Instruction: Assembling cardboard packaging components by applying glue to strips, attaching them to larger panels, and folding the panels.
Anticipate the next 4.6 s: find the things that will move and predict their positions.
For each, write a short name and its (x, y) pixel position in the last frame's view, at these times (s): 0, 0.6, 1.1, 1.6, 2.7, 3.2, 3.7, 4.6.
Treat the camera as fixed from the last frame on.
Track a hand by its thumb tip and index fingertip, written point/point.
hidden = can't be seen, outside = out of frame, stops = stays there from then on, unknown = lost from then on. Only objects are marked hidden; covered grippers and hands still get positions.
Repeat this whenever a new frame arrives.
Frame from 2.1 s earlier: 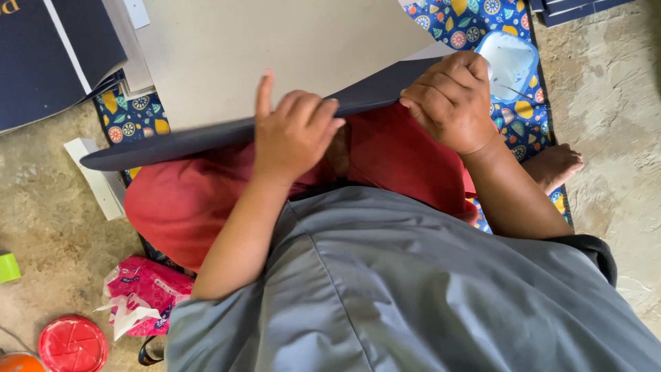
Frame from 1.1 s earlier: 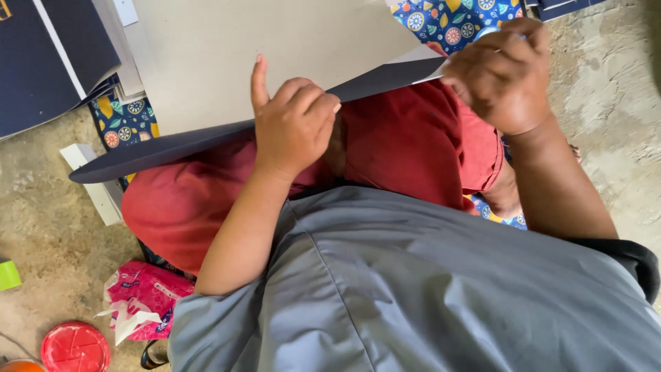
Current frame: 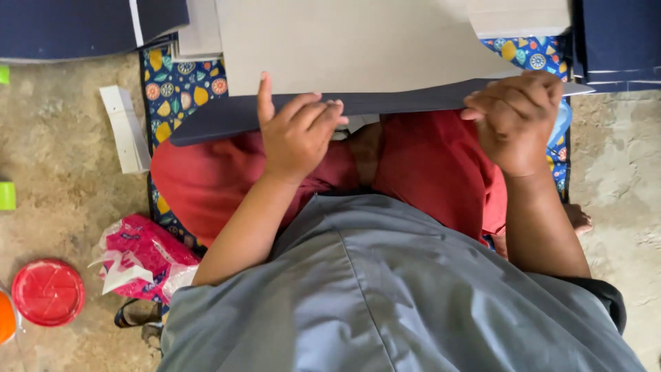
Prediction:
navy POLO paper bag panel: (356, 57) (348, 4) outside outside outside outside outside outside
left hand: (346, 108)/(339, 101) (337, 72)/(339, 70) (323, 13)/(326, 10) (328, 46)/(327, 24) (335, 34)/(332, 11) (300, 16)/outside (295, 23)/outside (297, 25)/(281, 2)
right hand: (458, 97)/(471, 101) (467, 98)/(464, 98) (439, 36)/(436, 35) (407, 16)/(401, 20) (330, 52)/(339, 18) (333, 49)/(341, 15) (299, 56)/(310, 23) (454, 23)/(476, 5)

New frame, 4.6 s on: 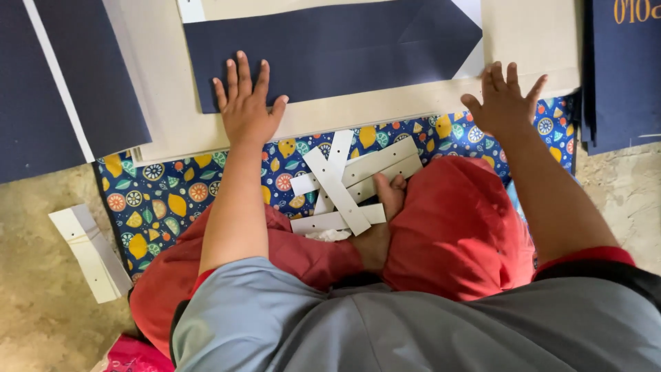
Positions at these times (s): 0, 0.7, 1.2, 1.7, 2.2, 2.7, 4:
navy POLO paper bag panel: (336, 36) (339, 31) (321, 32) (323, 24) (325, 24) (320, 12) (363, 9)
left hand: (284, 95)/(262, 63) (281, 95)/(258, 61) (280, 98)/(259, 65) (271, 92)/(255, 61) (215, 97)/(189, 71) (207, 110)/(182, 89) (220, 107)/(234, 101)
right hand: (466, 94)/(488, 69) (328, 114)/(347, 67) (285, 132)/(302, 84) (284, 131)/(288, 88) (281, 134)/(287, 91) (316, 125)/(320, 81) (457, 188)/(436, 191)

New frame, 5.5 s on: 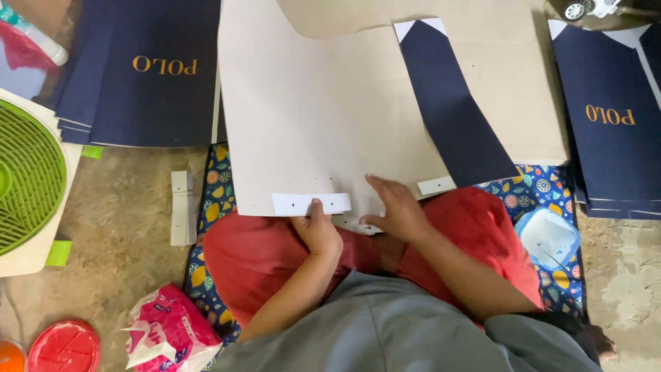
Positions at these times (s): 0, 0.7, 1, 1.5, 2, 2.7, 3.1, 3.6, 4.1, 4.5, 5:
navy POLO paper bag panel: (356, 114) (451, 96) (483, 99) (442, 150) (449, 142) (429, 149) (370, 125) (362, 122) (371, 131) stops
left hand: (318, 198)/(298, 194) (334, 140)/(295, 120) (290, 109)/(255, 105) (287, 138)/(272, 134) (310, 142)/(299, 126) (313, 126)/(309, 128) (238, 142)/(235, 139) (278, 137)/(257, 119) (351, 147)/(350, 129) (358, 149)/(353, 129) (359, 151)/(353, 132)
right hand: (362, 219)/(366, 177) (480, 180)/(510, 162) (495, 207)/(492, 197) (555, 225)/(578, 203) (554, 228)/(566, 210) (555, 229)/(561, 214) (495, 130)/(494, 122) (454, 147)/(463, 133) (408, 139)/(405, 129) (393, 142)/(396, 128) (391, 143)/(393, 128)

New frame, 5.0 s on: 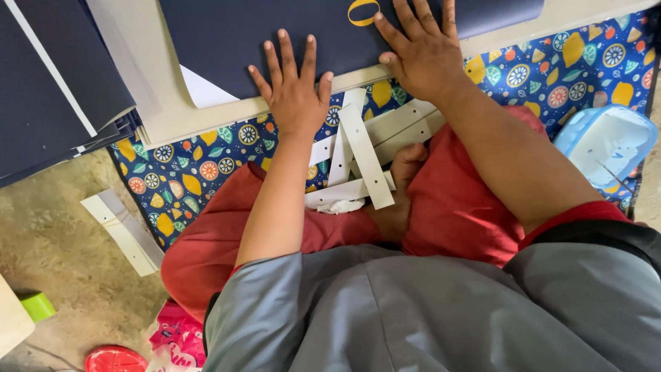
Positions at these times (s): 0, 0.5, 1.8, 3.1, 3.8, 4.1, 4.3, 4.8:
navy POLO paper bag panel: (341, 31) (336, 36) (358, 34) (337, 33) (334, 27) (330, 22) (326, 16) (319, 11)
left hand: (329, 71)/(310, 38) (327, 73)/(307, 38) (298, 79)/(263, 47) (292, 85)/(243, 50) (292, 83)/(241, 47) (292, 84)/(239, 47) (289, 85)/(235, 49) (287, 84)/(234, 49)
right hand: (379, 53)/(378, 14) (376, 53)/(376, 16) (340, 120)/(335, 71) (428, 88)/(441, 38) (498, 55)/(537, 10) (403, 111)/(396, 66) (405, 113)/(397, 68) (442, 80)/(455, 35)

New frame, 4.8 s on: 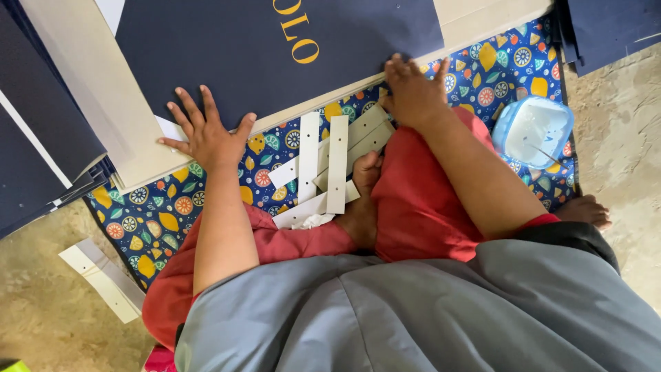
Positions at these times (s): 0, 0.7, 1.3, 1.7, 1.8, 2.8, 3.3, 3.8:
navy POLO paper bag panel: (274, 52) (281, 53) (283, 52) (285, 53) (283, 51) (286, 18) (270, 83) (137, 74)
left hand: (252, 114)/(202, 88) (254, 115)/(205, 90) (255, 114)/(205, 88) (251, 115)/(204, 89) (252, 115)/(205, 89) (305, 131)/(300, 132) (261, 132)/(234, 107) (120, 176)/(70, 156)
right hand: (385, 98)/(389, 62) (439, 43)/(447, 36) (457, 29)/(450, 31) (449, 39)/(451, 43) (449, 40)/(451, 43) (455, 68)/(450, 70) (452, 136)/(453, 139) (245, 177)/(247, 177)

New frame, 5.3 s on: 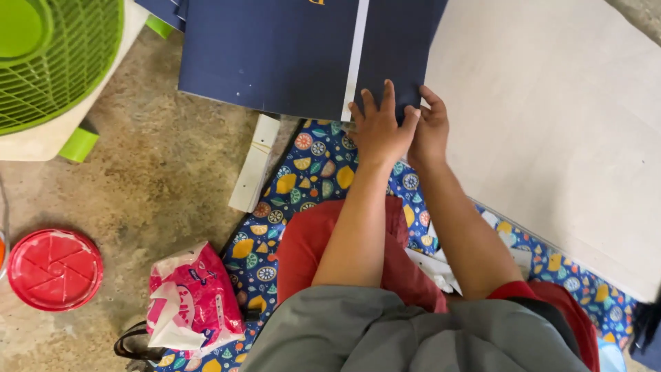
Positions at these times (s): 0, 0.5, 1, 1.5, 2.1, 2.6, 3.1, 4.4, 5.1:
navy POLO paper bag panel: (310, 46) outside stops
white cardboard strip with holes: (472, 232) (472, 232) (472, 232) (503, 224) (521, 238) (497, 250) (498, 252) (565, 295) (626, 303)
thin glue brush: outside outside outside outside outside outside outside outside (582, 348)
left hand: (413, 109)/(388, 83) (443, 122)/(434, 92) (433, 226)/(446, 209) (471, 232)/(481, 229) (491, 257)/(496, 244) (477, 262)/(478, 246) (484, 270)/(488, 252) (524, 297)/(523, 291) (601, 301)/(597, 287)
right hand: (411, 107)/(423, 90) (451, 192)/(451, 173) (462, 271)/(460, 250) (500, 250)/(505, 234) (516, 265)/(526, 241) (503, 271)/(505, 241) (504, 267)/(503, 240) (595, 305)/(589, 307) (561, 348)/(574, 350)

